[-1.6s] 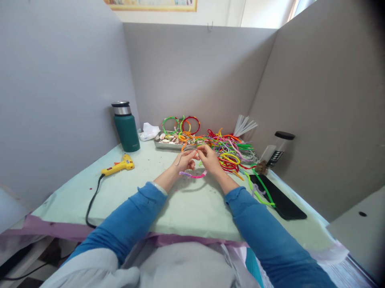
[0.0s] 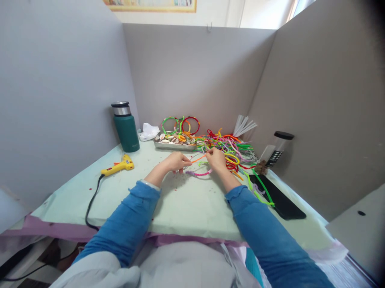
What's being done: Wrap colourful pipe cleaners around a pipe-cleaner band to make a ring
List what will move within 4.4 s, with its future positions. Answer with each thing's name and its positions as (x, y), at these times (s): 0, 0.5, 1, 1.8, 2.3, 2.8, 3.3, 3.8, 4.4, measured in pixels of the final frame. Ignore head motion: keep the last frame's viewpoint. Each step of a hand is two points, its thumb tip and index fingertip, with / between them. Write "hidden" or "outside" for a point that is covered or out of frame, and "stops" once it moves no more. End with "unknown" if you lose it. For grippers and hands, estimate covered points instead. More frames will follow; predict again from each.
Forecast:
orange pipe cleaner: (192, 162) (183, 152) (176, 155) (171, 157) stops
left hand: (192, 165)/(192, 167) (182, 152)/(187, 146) (194, 163)/(199, 157) (189, 165)/(189, 164) (189, 164)/(191, 163) (192, 163)/(191, 165) (190, 163)/(190, 162) (191, 163)/(193, 161) (192, 161)/(195, 159)
right hand: (208, 154)/(207, 154) (198, 162)/(199, 165) (199, 161)/(197, 163) (192, 164)/(195, 167) (193, 163)/(196, 165) (191, 165)/(195, 165) (193, 163)/(196, 164) (195, 163)/(197, 163) (194, 161)/(197, 161)

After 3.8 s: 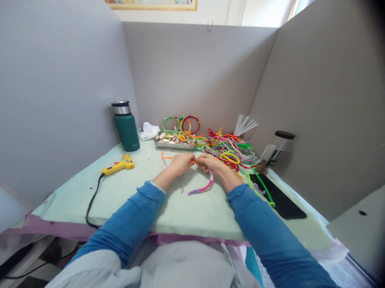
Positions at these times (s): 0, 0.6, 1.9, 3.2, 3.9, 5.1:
left hand: (192, 163)/(194, 161) (193, 161)/(196, 158) (194, 161)/(195, 160) (195, 160)/(194, 163) (195, 160)/(194, 161) (195, 155)/(193, 156)

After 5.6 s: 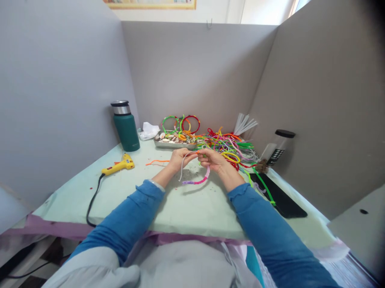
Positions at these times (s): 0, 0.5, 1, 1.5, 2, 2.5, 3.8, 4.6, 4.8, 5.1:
orange pipe cleaner: (166, 161) (164, 166) (164, 169) (164, 169) (195, 167) (188, 170) (180, 145) (172, 155) (171, 150) (174, 143)
left hand: (197, 156)/(195, 159) (194, 149)/(188, 160) (190, 144)/(197, 158) (191, 145)/(198, 158) (205, 155)/(197, 168) (203, 164)/(192, 172) (192, 159)/(194, 157) (194, 160)/(194, 159) (194, 160)/(193, 160) (195, 158)/(191, 162)
right hand: (198, 153)/(202, 153) (195, 153)/(199, 152) (197, 151)/(200, 151) (195, 150)/(199, 150) (201, 151)/(205, 151) (204, 152)/(209, 153) (196, 158)/(199, 158) (192, 157)/(196, 159) stops

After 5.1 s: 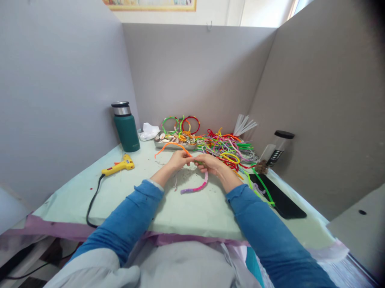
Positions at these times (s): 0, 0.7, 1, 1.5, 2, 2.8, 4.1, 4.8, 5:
orange pipe cleaner: (174, 143) (174, 145) (175, 144) (175, 149) (172, 155) (170, 158) (187, 178) (183, 174) (181, 173)

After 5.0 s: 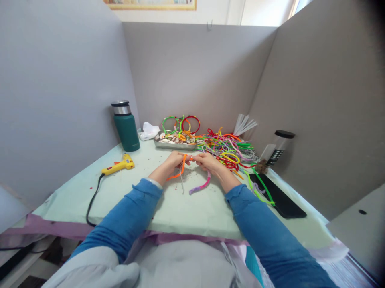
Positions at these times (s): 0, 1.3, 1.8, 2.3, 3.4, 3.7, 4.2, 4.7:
orange pipe cleaner: (181, 173) (184, 164) (189, 163) (183, 162) (189, 157) (167, 158) (166, 158) (165, 163)
left hand: (193, 157)/(190, 162) (192, 155)/(193, 159) (191, 153)/(194, 150) (190, 156)/(192, 154) (196, 156)/(192, 156) stops

